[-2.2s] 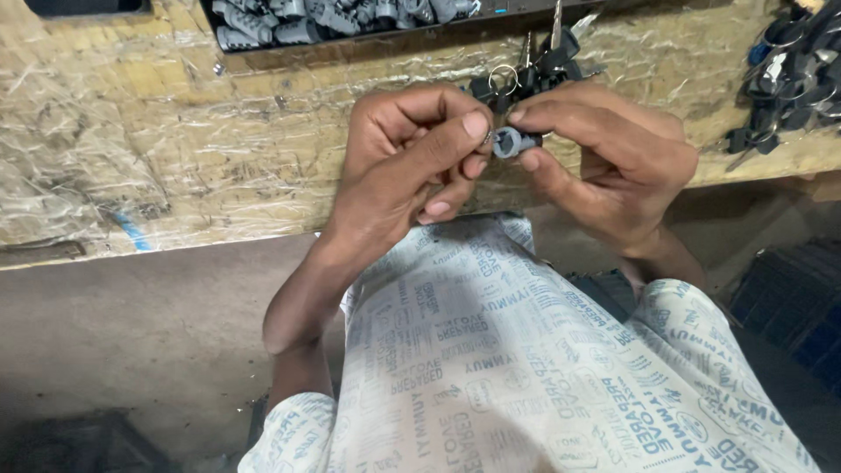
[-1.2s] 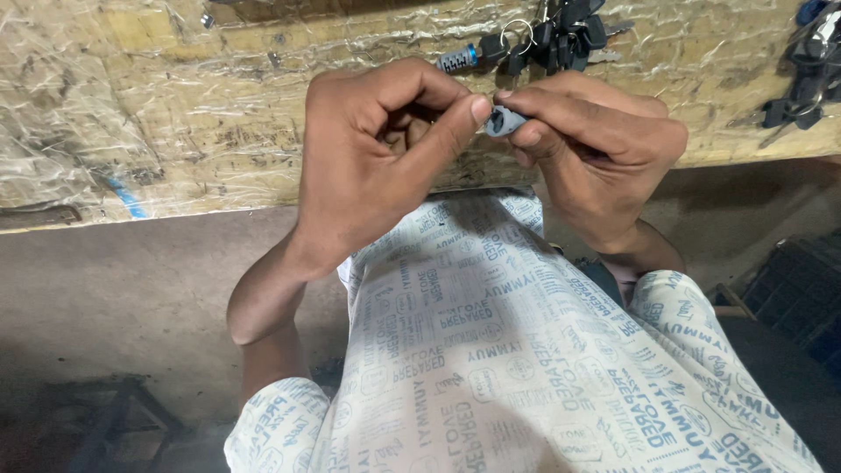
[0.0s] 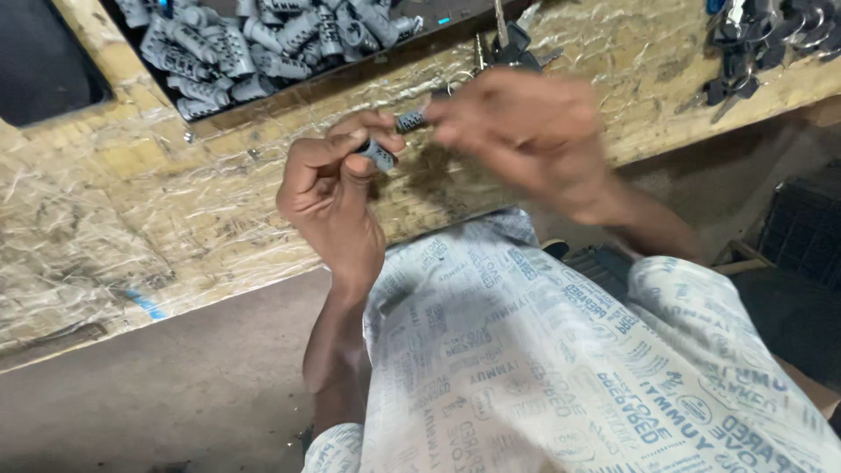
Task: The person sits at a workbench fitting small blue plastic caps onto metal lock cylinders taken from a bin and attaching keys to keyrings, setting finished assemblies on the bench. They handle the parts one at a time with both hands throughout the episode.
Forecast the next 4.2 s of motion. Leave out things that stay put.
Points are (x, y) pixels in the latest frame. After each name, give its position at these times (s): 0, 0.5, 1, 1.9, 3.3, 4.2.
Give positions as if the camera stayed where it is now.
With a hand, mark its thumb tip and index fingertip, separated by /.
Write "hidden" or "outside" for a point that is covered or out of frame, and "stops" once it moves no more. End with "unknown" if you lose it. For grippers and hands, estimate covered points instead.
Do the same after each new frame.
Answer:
bunch of black-headed keys: (506, 55) (506, 55) (506, 55) (506, 55) (474, 88) (486, 100)
grey lock cylinder: (377, 155) (382, 155) (377, 158) (464, 226) (409, 137) hidden
small blue cap: hidden hidden hidden hidden (413, 139) (463, 122)
left hand: (361, 163)/(357, 146) (383, 146)/(380, 140) (378, 151)/(376, 146) (486, 226)/(496, 208) (420, 132)/(422, 112) (441, 143)/(448, 107)

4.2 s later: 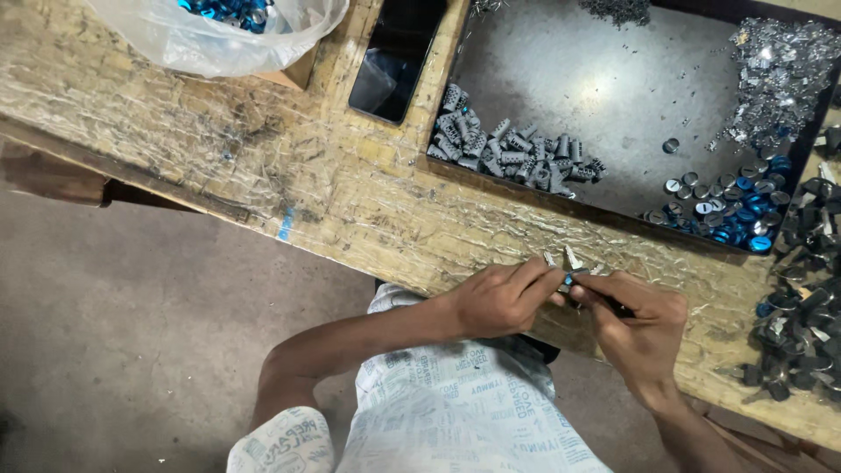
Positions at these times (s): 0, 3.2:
small blue cap: (566, 280) (572, 254)
left hand: (534, 291)/(557, 270) (504, 255)/(512, 257)

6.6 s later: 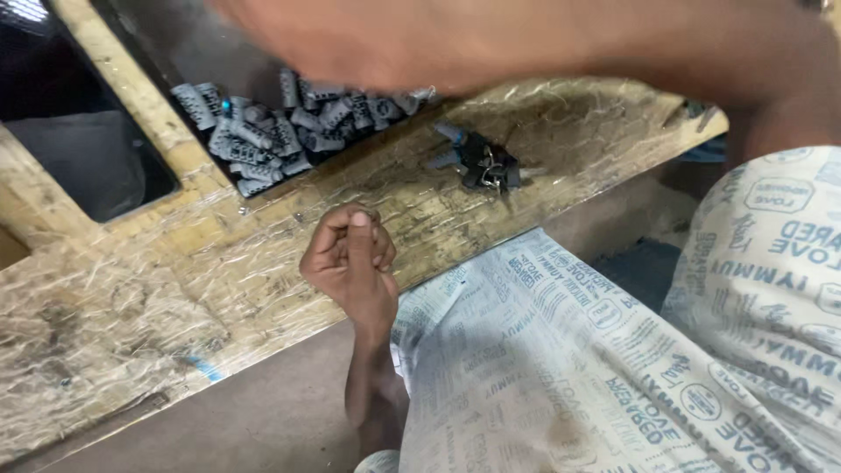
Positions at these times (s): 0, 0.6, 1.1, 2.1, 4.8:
left hand: (364, 216)/(372, 212) (394, 227)/(413, 222) (422, 203)/(428, 192) (377, 200)/(389, 199) (434, 222)/(428, 216)
right hand: (260, 49)/(266, 38) (432, 243)/(452, 226) (442, 202)/(428, 190) (362, 22)/(363, 6) (490, 184)/(490, 164)

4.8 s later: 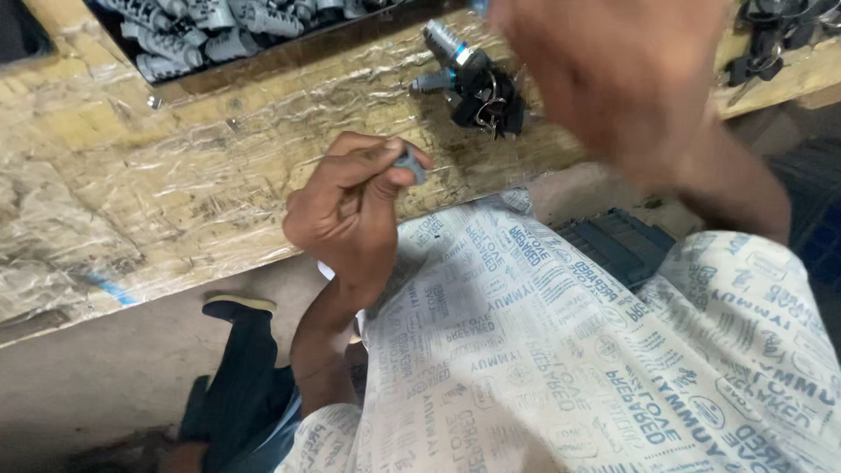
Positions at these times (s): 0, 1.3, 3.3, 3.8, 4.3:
bunch of black-headed keys: (486, 100) (476, 83) (435, 131) stops
grey lock cylinder: (409, 164) (359, 181) (478, 76) stops
small blue cap: (480, 5) (359, 177) (472, 91) stops
left hand: (407, 157)/(401, 149) (362, 175)/(362, 157) (442, 175)/(458, 161) (372, 125)/(376, 127) (359, 126)/(370, 128)
right hand: (483, 120)/(488, 94) (467, 131)/(476, 104) (473, 154)/(457, 158) unknown

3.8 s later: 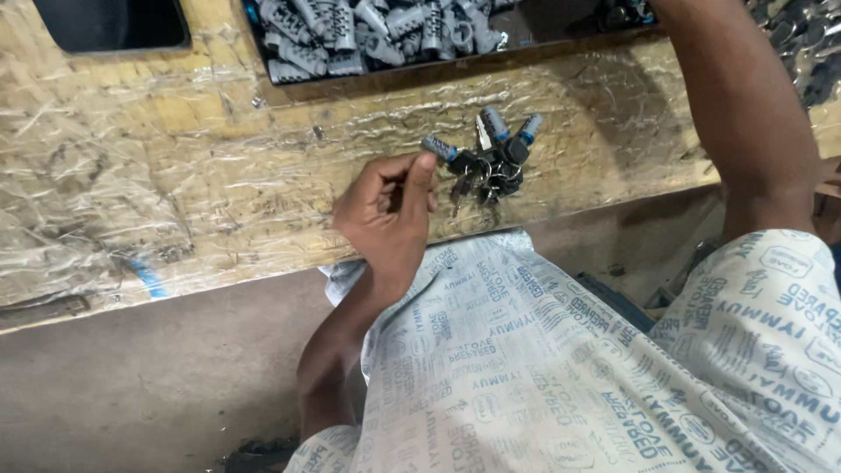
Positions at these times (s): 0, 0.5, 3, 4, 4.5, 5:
left hand: (427, 158)/(429, 160) (420, 155)/(429, 158) (401, 152)/(412, 157) (453, 192)/(472, 184) (424, 172)/(437, 169) (412, 158)/(427, 167)

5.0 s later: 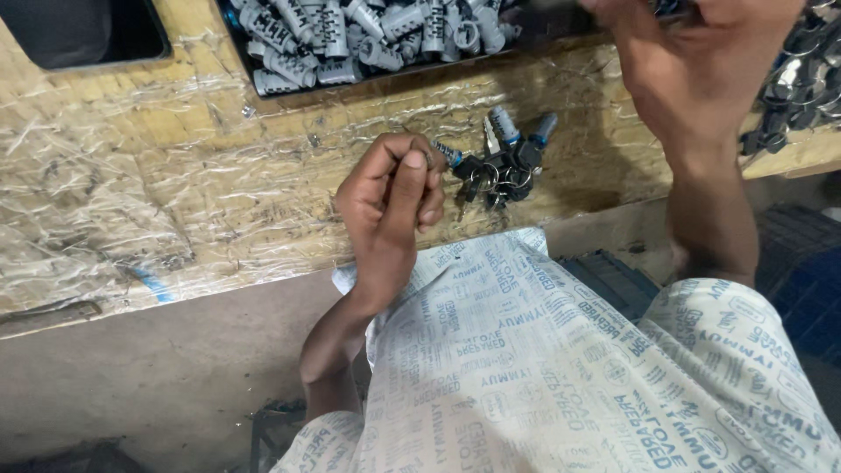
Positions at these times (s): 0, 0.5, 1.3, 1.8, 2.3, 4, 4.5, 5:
grey lock cylinder: hidden (664, 42) (439, 147) (273, 188) stops
grey lock cylinder: hidden hidden hidden hidden hidden (401, 169) (400, 164) (468, 207)
left hand: (418, 156)/(434, 165) (412, 168)/(430, 177) (385, 203)/(406, 205) (379, 203)/(399, 210) (426, 163)/(447, 171) (395, 168)/(391, 160) (390, 164)/(384, 151) (467, 208)/(462, 197)

